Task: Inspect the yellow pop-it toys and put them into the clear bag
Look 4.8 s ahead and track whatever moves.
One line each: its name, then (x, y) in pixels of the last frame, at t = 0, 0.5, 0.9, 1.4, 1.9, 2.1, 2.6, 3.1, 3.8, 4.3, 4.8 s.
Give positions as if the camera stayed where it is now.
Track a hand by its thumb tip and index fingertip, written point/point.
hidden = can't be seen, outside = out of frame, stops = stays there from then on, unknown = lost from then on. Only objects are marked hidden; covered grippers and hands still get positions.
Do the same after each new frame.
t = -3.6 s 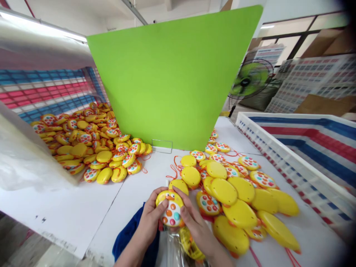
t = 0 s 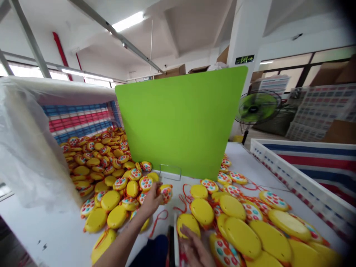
yellow duck pop-it toy: (165, 194) (180, 243) (182, 240) (184, 241) (184, 245) (184, 243) (187, 248) (248, 190) (267, 185) stops
yellow duck pop-it toy: (139, 220) (139, 220) (139, 220) (139, 220) (139, 220) (139, 220) (139, 220) (145, 213) (184, 246) stops
left hand: (164, 193)/(163, 185) (175, 236)/(174, 221) (186, 255)/(173, 215) (184, 248)/(174, 216) (193, 265)/(174, 216) (192, 261)/(174, 215) (176, 236)/(175, 214) (152, 220)/(149, 209) (177, 236)/(180, 224) (181, 237)/(181, 223) outside/(177, 217)

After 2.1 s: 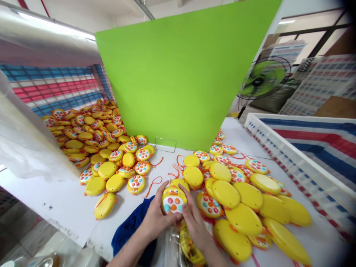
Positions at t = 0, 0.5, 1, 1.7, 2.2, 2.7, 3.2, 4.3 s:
yellow duck pop-it toy: (174, 201) (177, 204) (235, 159) (254, 155) stops
yellow duck pop-it toy: (136, 183) (136, 183) (140, 181) (175, 204) (177, 204) (176, 204) (171, 207) (217, 185)
left hand: (181, 215)/(167, 182) (168, 197)/(168, 181) (146, 186)/(144, 178) (169, 198)/(172, 188) (173, 198)/(173, 187) (183, 221)/(170, 182) (167, 198)/(165, 184) (142, 196)/(144, 188)
right hand: (184, 203)/(180, 188) (182, 201)/(181, 190) (192, 197)/(194, 182) (184, 202)/(180, 190) (188, 199)/(180, 190) (186, 199)/(181, 187) (180, 210)/(176, 189) (213, 185)/(227, 174)

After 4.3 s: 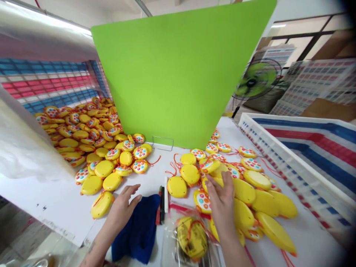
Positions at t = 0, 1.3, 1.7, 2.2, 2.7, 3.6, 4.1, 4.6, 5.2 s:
yellow duck pop-it toy: (190, 174) (187, 171) (138, 193) (133, 226) (133, 222) stops
red craft knife: (159, 211) hidden hidden (157, 213) (154, 215) (143, 223) (143, 224) stops
left hand: (141, 194)/(142, 186) (193, 184)/(192, 160) (139, 191)/(139, 175) (133, 221)/(134, 207) (144, 237)/(137, 208) (146, 239)/(139, 207) stops
right hand: (210, 181)/(223, 171) (153, 221)/(143, 201) (148, 212)/(138, 196) (155, 199)/(151, 186) (159, 208)/(155, 198) (147, 220)/(142, 224) (148, 220)/(143, 226) stops

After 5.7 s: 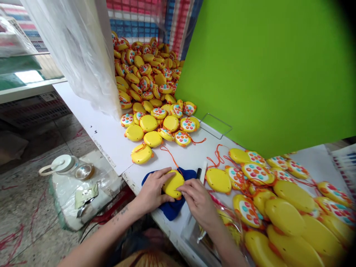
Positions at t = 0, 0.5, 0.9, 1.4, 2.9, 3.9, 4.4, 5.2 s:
yellow duck pop-it toy: (174, 184) (173, 184) (172, 184) (173, 184) (309, 169) hidden hidden hidden
yellow duck pop-it toy: (142, 154) (142, 154) (142, 154) (142, 154) (143, 152) (226, 176) (229, 171) (253, 174)
red craft knife: (182, 192) (182, 191) (182, 189) (182, 190) (202, 188) stops
left hand: (176, 203)/(176, 174) (177, 204)/(175, 171) (177, 204)/(174, 170) (176, 204)/(174, 170) (148, 156)/(148, 146) (237, 177)/(225, 155) (258, 189)/(222, 146) (231, 165)/(235, 140)
right hand: (184, 191)/(177, 192) (183, 190)/(176, 191) (184, 189)/(175, 190) (183, 190)/(176, 191) (272, 182)/(311, 176) (243, 182)/(235, 170) unknown

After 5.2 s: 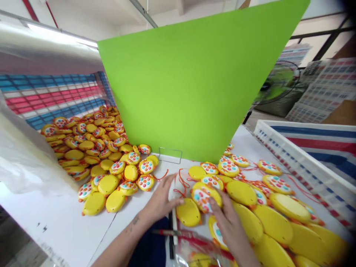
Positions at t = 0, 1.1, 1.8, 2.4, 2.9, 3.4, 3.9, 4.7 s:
yellow duck pop-it toy: (146, 166) (180, 212) (180, 207) (181, 210) (168, 199) (152, 204) (166, 209) (169, 213)
red craft knife: (181, 234) (181, 234) (181, 234) (181, 234) (181, 234) (166, 230) (189, 224) (182, 237)
left hand: (183, 202)/(177, 175) (179, 207)/(174, 191) (170, 208)/(168, 186) (165, 195)/(179, 192) (164, 194)/(166, 193) (146, 200)/(147, 193) (154, 200)/(160, 196) (160, 205)/(160, 200)
right hand: (210, 199)/(211, 187) (193, 210)/(186, 195) (190, 217)/(183, 198) (179, 225)/(189, 193) (188, 220)/(191, 193) (168, 235)/(164, 237) (191, 235)/(182, 227) (186, 247)/(175, 238)

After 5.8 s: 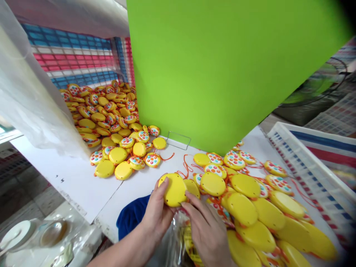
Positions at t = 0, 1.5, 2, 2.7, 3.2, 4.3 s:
red craft knife: (182, 208) (184, 208) (184, 210) (184, 210) (183, 210) (193, 202)
left hand: (171, 179)/(171, 176) (168, 179)/(165, 172) (171, 180)/(170, 176) (170, 181)/(170, 178) (168, 181)/(167, 177) (165, 178)/(171, 176)
right hand: (194, 211)/(183, 205) (186, 209)/(184, 209) (188, 209)/(186, 213) (187, 210)/(185, 214) (185, 211)/(183, 214) (197, 203)/(191, 200)

